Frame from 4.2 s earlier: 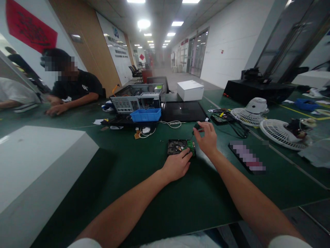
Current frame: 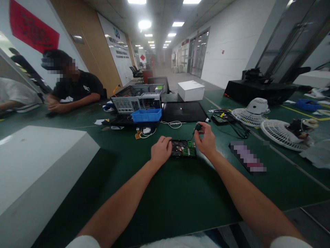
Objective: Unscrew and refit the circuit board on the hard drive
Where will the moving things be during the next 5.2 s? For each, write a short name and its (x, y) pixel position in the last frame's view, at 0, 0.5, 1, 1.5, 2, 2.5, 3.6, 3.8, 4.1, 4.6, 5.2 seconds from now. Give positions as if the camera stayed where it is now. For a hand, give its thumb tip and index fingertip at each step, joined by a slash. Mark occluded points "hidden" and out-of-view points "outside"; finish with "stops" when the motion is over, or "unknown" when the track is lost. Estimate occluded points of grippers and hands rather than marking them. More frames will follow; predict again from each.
green-handled screwdriver: (197, 129) (196, 129) (196, 129) (196, 130) (197, 131) (200, 131) (183, 146) (184, 146) (184, 146) (184, 146) (188, 141)
left hand: (170, 143)/(171, 139) (160, 142)/(161, 141) (160, 142)/(160, 143) (159, 141)/(160, 140) (160, 142)/(162, 140) (162, 142)/(163, 140) (177, 144)/(174, 141) (177, 143)/(175, 142) (177, 142)/(175, 141) (177, 141)/(176, 140) (178, 143)/(180, 138)
right hand: (196, 131)/(199, 123) (194, 131)/(198, 123) (195, 131)/(198, 122) (193, 131)/(199, 124) (193, 131)/(198, 125) (195, 129)/(200, 124) (179, 145)/(177, 144) (180, 145)/(177, 144) (180, 145)/(177, 144) (180, 144)/(178, 142) (185, 140)/(183, 139)

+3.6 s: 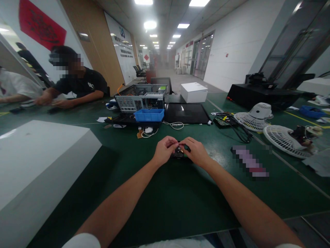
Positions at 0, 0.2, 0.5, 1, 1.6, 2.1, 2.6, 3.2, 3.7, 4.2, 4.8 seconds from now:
green-handled screwdriver: (186, 147) (186, 147) (186, 148) (187, 147) (191, 143) (201, 138) (200, 138) (196, 145) (195, 145) (200, 137) (202, 138)
left hand: (179, 145)/(177, 142) (179, 144)/(177, 143) (179, 143)/(177, 142) (180, 143)/(178, 141) (180, 144)/(182, 140) (184, 158)/(180, 141) (187, 157)/(178, 142) (185, 159)/(186, 147) stops
right hand: (182, 147)/(179, 145) (182, 146)/(179, 145) (182, 146)/(179, 145) (183, 145)/(180, 143) (188, 141)/(185, 141) (198, 136)/(196, 136) (198, 136)/(197, 137) (194, 146)/(193, 146) (195, 147)/(193, 147) (195, 134)/(195, 136) (203, 129)/(202, 135)

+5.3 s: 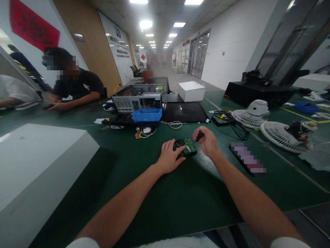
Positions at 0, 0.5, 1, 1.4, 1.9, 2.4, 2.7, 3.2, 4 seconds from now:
right hand: (201, 127)/(199, 133) (200, 127)/(192, 131) (198, 128)/(195, 132) (201, 127)/(194, 132) (201, 127)/(196, 130) (203, 127)/(194, 129) (202, 128)/(196, 130) (200, 129)/(197, 132) (198, 129)/(196, 133)

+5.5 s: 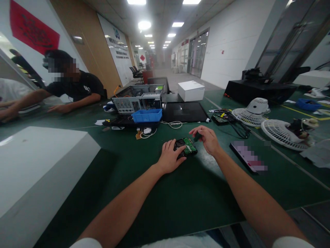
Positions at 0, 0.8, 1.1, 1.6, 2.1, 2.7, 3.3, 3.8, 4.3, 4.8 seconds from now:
right hand: (198, 130)/(194, 134) (197, 128)/(193, 132) (199, 127)/(194, 132) (198, 127)/(195, 128) (197, 127)/(193, 128) (197, 128)/(195, 130) (199, 128)/(192, 126) (200, 127)/(194, 130) stops

